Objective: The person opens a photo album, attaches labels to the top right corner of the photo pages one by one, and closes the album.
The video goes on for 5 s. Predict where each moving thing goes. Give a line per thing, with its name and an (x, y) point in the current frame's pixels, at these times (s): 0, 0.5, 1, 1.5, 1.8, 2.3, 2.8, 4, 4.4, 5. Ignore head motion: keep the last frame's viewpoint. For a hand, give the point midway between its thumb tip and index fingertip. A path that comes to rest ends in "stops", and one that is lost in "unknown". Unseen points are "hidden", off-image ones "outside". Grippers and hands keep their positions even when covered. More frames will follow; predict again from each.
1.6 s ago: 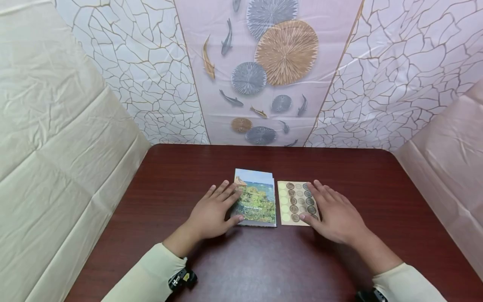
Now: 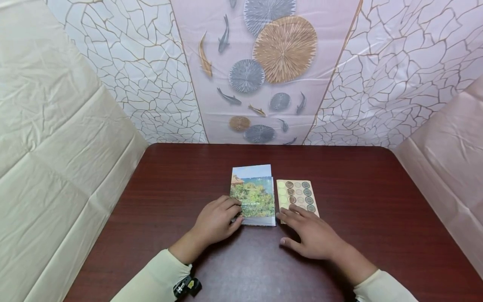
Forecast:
photo album: (252, 196) (251, 194) (251, 195) (247, 195) (242, 195) (232, 196) (230, 198) stops
left hand: (248, 213) (245, 211) (237, 202) (226, 197) (211, 194) (189, 201) (191, 211) (242, 207) (241, 206) (223, 196)

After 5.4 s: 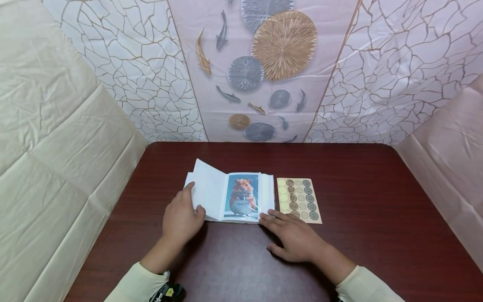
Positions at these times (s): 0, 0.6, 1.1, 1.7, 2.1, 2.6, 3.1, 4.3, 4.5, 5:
left hand: (201, 194) (200, 210) (214, 206) (245, 213) (260, 222) (273, 229) (283, 233) (296, 224) (294, 221) (292, 214)
right hand: (267, 230) (267, 231) (268, 230) (276, 221) (292, 212) (298, 212) (302, 211) (308, 211) stops

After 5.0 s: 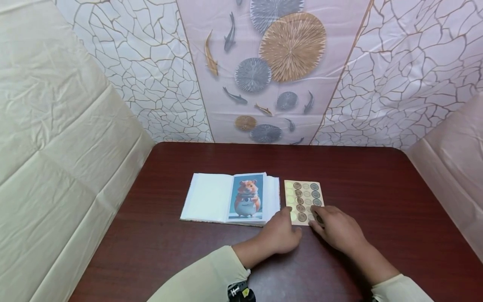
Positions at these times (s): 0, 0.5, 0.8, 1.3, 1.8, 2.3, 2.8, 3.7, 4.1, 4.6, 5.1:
round brown sticker: (302, 217) (302, 217) (302, 217) (302, 217) (309, 216) (310, 215) (317, 214) stops
left hand: (298, 217) (297, 208) (296, 205) (303, 210) (304, 212) (304, 213) (303, 213) (299, 218) (287, 211) (267, 211) (267, 218)

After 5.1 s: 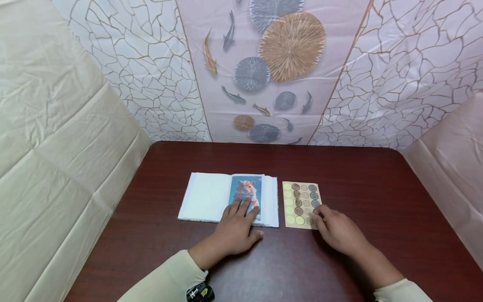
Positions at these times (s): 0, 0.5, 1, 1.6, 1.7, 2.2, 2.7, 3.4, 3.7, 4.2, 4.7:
round brown sticker: (312, 212) (300, 200) (285, 186) (275, 179) (273, 179) (266, 177) (262, 175) stops
right hand: (318, 215) (307, 202) (292, 188) (282, 182) (280, 181) (273, 178) (268, 176) (264, 176) stops

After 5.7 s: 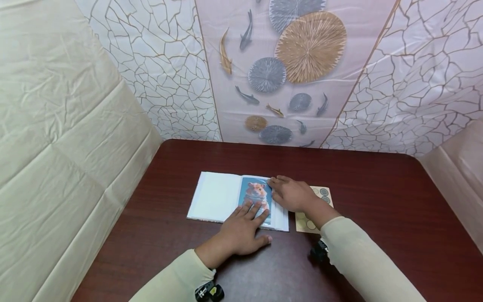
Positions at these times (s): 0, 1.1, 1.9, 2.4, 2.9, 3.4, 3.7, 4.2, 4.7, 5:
right hand: (274, 187) (285, 196) (290, 214) (285, 227) (282, 232) stops

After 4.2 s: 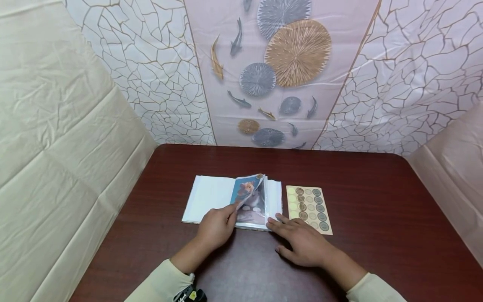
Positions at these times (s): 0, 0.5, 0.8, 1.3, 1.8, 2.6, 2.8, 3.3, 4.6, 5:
left hand: (243, 207) (236, 206) (233, 206) (229, 207) (216, 215) (213, 211) (208, 207) (197, 211) (204, 211) (233, 211)

